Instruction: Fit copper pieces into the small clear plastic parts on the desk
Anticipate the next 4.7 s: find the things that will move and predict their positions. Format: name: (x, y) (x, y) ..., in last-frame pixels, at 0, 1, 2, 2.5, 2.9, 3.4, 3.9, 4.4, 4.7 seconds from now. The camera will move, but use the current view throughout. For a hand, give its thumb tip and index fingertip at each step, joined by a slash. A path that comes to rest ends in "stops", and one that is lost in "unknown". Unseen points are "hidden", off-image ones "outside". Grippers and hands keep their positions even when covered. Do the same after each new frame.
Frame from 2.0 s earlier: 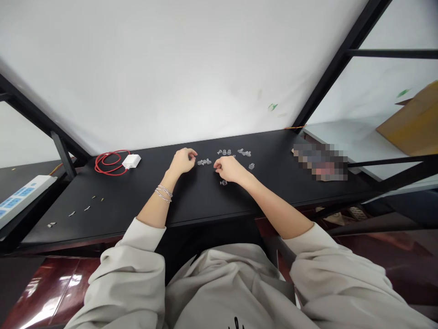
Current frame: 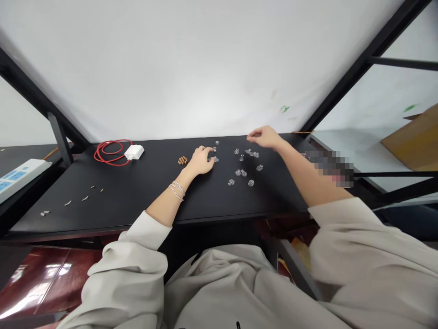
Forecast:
pile of small clear plastic parts: (239, 164) (245, 173) (229, 155) stops
small clear plastic part: hidden hidden (220, 146) (206, 150) (197, 156) stops
small copper piece: hidden hidden hidden hidden (186, 160) (190, 152) (194, 154) stops
left hand: (214, 157)/(213, 149) (253, 186)/(233, 149) (211, 136)/(209, 136) (183, 157)/(182, 155) (188, 160)/(186, 159) (194, 153)/(191, 152) stops
right hand: (248, 139)/(247, 139) (229, 145)/(228, 145) (218, 144)/(218, 142) (204, 148)/(205, 147) (196, 156)/(198, 153) stops

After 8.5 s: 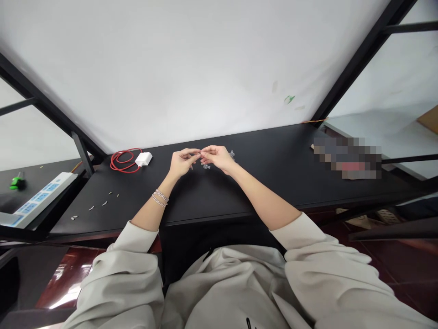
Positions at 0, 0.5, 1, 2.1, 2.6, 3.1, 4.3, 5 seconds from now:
small clear plastic part: (201, 153) (199, 153) (199, 155) (198, 156) (199, 157) (173, 156) hidden hidden
left hand: (201, 156)/(200, 151) (200, 155)/(198, 152) (202, 158)/(199, 156) (199, 158)/(198, 157) (201, 158)/(198, 155) (174, 159)/(174, 155) (189, 162)/(190, 160) (192, 163)/(192, 162)
right hand: (198, 153)/(201, 153) (200, 155)/(200, 151) (199, 156)/(200, 153) (201, 161)/(196, 157) (200, 159)/(200, 159) (201, 161)/(201, 159) (205, 168)/(202, 164) (206, 164)/(201, 162)

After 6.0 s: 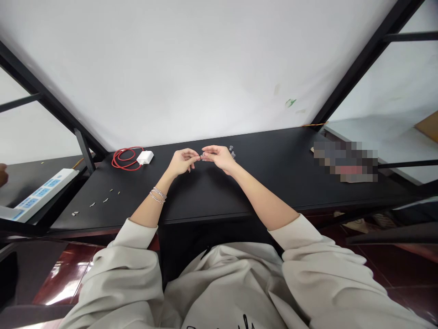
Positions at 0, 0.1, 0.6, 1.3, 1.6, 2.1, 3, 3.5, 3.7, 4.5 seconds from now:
small clear plastic part: (203, 156) (202, 156) (201, 156) (199, 157) (200, 157) (199, 156) (200, 157) (169, 153) stops
left hand: (202, 158)/(198, 157) (202, 158)/(198, 158) (202, 157)/(199, 157) (200, 156)/(197, 160) (201, 156)/(198, 161) (196, 150)/(197, 158) (201, 162)/(198, 159) (171, 157)/(170, 153) stops

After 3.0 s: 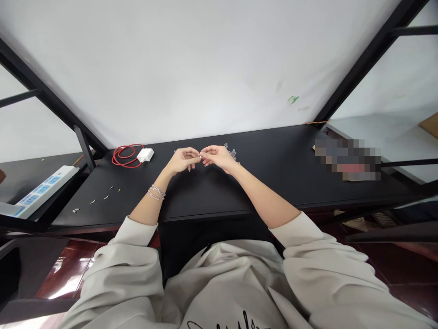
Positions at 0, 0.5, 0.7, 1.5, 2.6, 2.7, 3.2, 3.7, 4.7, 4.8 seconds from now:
small clear plastic part: (201, 154) (169, 150) (171, 154) (171, 152) hidden hidden (170, 152) (170, 153) (168, 150) (168, 150)
left hand: (202, 159)/(199, 156) (172, 154)/(171, 150) (171, 158)/(170, 154) (172, 158)/(172, 151) (169, 156)/(174, 150) (167, 157)/(172, 151) (173, 156)/(174, 150) (171, 156)/(172, 153) (168, 149)/(169, 151) (168, 150)/(169, 150)

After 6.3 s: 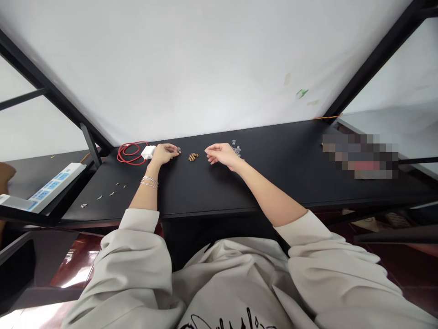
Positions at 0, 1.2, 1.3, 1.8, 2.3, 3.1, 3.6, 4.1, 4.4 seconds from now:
small clear plastic part: hidden (234, 142) (234, 142) (234, 142) (234, 142) (235, 142) (232, 143) (218, 142) (207, 148)
left hand: (179, 154)/(178, 150) (179, 154)/(177, 150) (180, 154)/(177, 151) (180, 154)/(176, 151) (180, 156)/(177, 151) (196, 155)/(195, 153) (195, 157)/(196, 158) (198, 154)/(198, 152) (205, 152)/(202, 152)
right hand: (204, 151)/(206, 152) (205, 153)/(206, 154) (206, 155)/(206, 156) (206, 157)/(205, 158) (206, 157)/(206, 159) (238, 138)/(236, 136) (234, 146)/(229, 141) (217, 142)/(216, 138) (206, 150)/(209, 143)

